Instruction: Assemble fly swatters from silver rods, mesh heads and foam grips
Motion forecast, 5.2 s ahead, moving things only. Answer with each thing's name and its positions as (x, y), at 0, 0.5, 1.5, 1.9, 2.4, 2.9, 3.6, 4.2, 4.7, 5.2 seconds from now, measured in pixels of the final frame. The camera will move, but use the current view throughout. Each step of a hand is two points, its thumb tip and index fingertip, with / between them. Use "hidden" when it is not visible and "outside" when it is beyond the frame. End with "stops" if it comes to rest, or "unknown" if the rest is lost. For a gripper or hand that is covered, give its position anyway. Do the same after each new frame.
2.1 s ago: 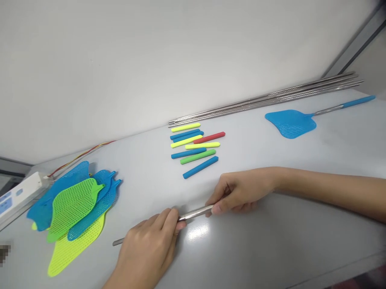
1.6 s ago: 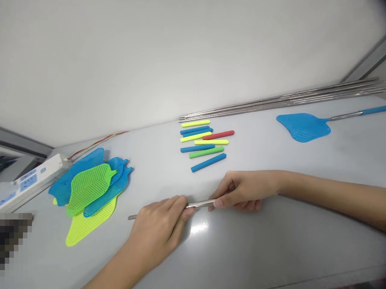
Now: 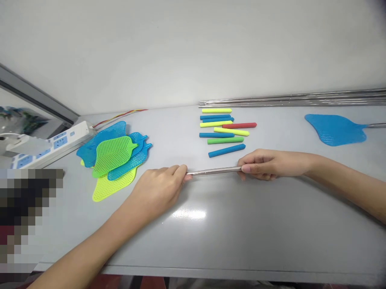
silver telescopic rod: (212, 171) (215, 175) (217, 179) (214, 169) (216, 164) (217, 168) (218, 173) (218, 176) (220, 186) (220, 186)
left hand: (188, 175)/(178, 183) (191, 181)/(183, 188) (196, 184)/(190, 191) (186, 173)/(174, 182) (183, 168)/(174, 181) (172, 178)/(176, 187) (174, 185)/(179, 193) (176, 190)/(180, 195) (180, 198)/(187, 203) (182, 200)/(187, 206)
right hand: (241, 169)/(247, 183) (239, 178)/(247, 189) (235, 183)/(243, 193) (238, 167)/(245, 180) (245, 160)/(247, 174) (244, 166)/(248, 179) (242, 173)/(255, 180) (240, 179)/(256, 183) (234, 190)/(242, 198) (232, 190)/(243, 199)

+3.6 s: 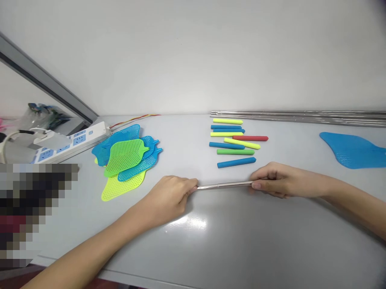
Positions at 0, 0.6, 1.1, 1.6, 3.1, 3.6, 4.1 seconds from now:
silver telescopic rod: (227, 185) (227, 189) (228, 200) (228, 200) (226, 187) (224, 193) (245, 171)
green mesh swatter head: (125, 157) (125, 157) (125, 157) (125, 157) (125, 157) (125, 157) (122, 164)
left hand: (181, 193)/(186, 201) (183, 198)/(187, 204) (187, 208)/(193, 214) (189, 210)/(193, 217) (182, 178)/(177, 191) (189, 181)/(182, 198) (157, 145)/(149, 136)
right hand: (253, 189)/(267, 197) (250, 195)/(268, 201) (244, 206)/(251, 216) (241, 206)/(253, 217) unknown

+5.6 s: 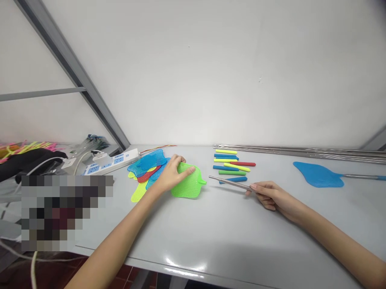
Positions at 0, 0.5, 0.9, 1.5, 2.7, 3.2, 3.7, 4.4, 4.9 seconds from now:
green mesh swatter head: (187, 181) (188, 183) (189, 182) (188, 185) (191, 184) (190, 174) (194, 173) (197, 173) (192, 156)
left hand: (193, 167)/(185, 166) (195, 168)/(187, 167) (194, 168)/(187, 168) (197, 170)/(189, 169) (193, 166)/(191, 166) (190, 163)/(194, 169) (199, 177)/(199, 177) (200, 176)/(203, 172) (199, 167)/(210, 166)

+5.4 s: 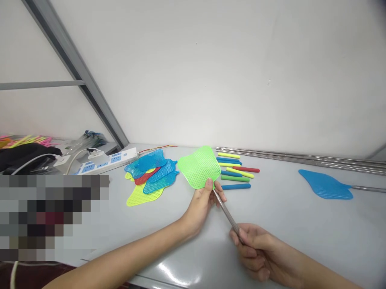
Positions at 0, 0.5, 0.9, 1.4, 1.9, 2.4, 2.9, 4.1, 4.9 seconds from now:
silver telescopic rod: (231, 220) (235, 215) (232, 213) (240, 211) (241, 215) (238, 207) (224, 185) (229, 184) (217, 189)
green mesh swatter head: (200, 168) (207, 167) (200, 171) (191, 177) (192, 178) (190, 173) (171, 178) (168, 199) (161, 182)
green foam grip: (235, 179) (235, 179) (235, 179) (235, 179) (235, 178) (244, 172) (255, 172) (263, 175) (243, 193)
left hand: (213, 178)/(224, 191) (215, 177)/(227, 190) (212, 179)/(223, 191) (212, 183)/(223, 191) (216, 185)/(224, 194) (214, 181)/(221, 189) (210, 177)/(212, 178) (217, 184)/(224, 183) (203, 177)/(216, 185)
right hand: (237, 231)/(238, 244) (242, 226)/(244, 237) (241, 221)/(237, 233) (243, 201)/(236, 213) (245, 177)/(244, 178) (255, 169)/(257, 181) (266, 168)/(264, 170) (271, 166)/(268, 169) (253, 192)/(248, 203)

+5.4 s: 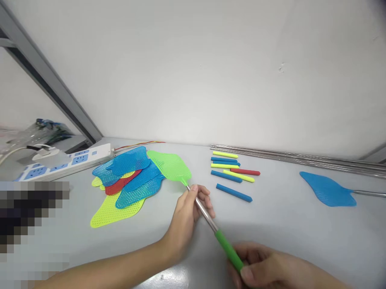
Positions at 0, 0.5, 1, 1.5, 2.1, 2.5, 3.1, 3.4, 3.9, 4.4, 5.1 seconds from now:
silver telescopic rod: (207, 216) (212, 230) (210, 235) (215, 244) (217, 233) (218, 228) (218, 234) (219, 235) (218, 239) (214, 239) (215, 231)
green mesh swatter head: (171, 166) (179, 150) (180, 166) (186, 167) (191, 162) (197, 161) (194, 169) (194, 170) (190, 172) (184, 177) (189, 175)
green foam grip: (229, 250) (226, 264) (224, 266) (227, 273) (231, 269) (232, 268) (234, 266) (234, 265) (233, 269) (231, 271) (234, 274)
left hand: (198, 184)/(208, 193) (197, 173)/(206, 195) (192, 185)/(202, 209) (197, 194)/(208, 223) (206, 187)/(217, 210) (205, 162)/(220, 173) (199, 172)/(216, 182) (202, 173)/(219, 176) (196, 177)/(201, 210) (198, 181)/(207, 190) (203, 183)/(220, 193)
right hand: (245, 282)/(235, 279) outside outside outside outside (215, 286)/outside (218, 281)/outside (215, 281)/outside (215, 282)/outside (208, 282)/outside (215, 280)/outside

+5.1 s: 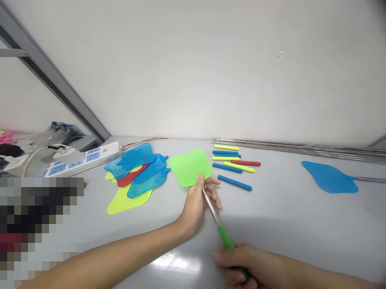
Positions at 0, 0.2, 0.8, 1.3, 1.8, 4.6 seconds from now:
silver telescopic rod: (215, 215) (213, 213) (220, 202) (229, 191) (266, 171) hidden
green mesh swatter head: (191, 167) (188, 166) (178, 166) (173, 181) (206, 155) hidden
green foam grip: (231, 248) (231, 248) (254, 233) (267, 200) (309, 185) hidden
left hand: (203, 174)/(220, 183) (200, 174)/(217, 183) (197, 175)/(217, 176) (205, 180)/(216, 168) (231, 198)/(239, 198) (235, 205)/(241, 213)
right hand: (215, 255)/(240, 280) (217, 245)/(228, 276) (234, 215)/(216, 196) (239, 198)/(232, 182) (266, 169)/(255, 163) unknown

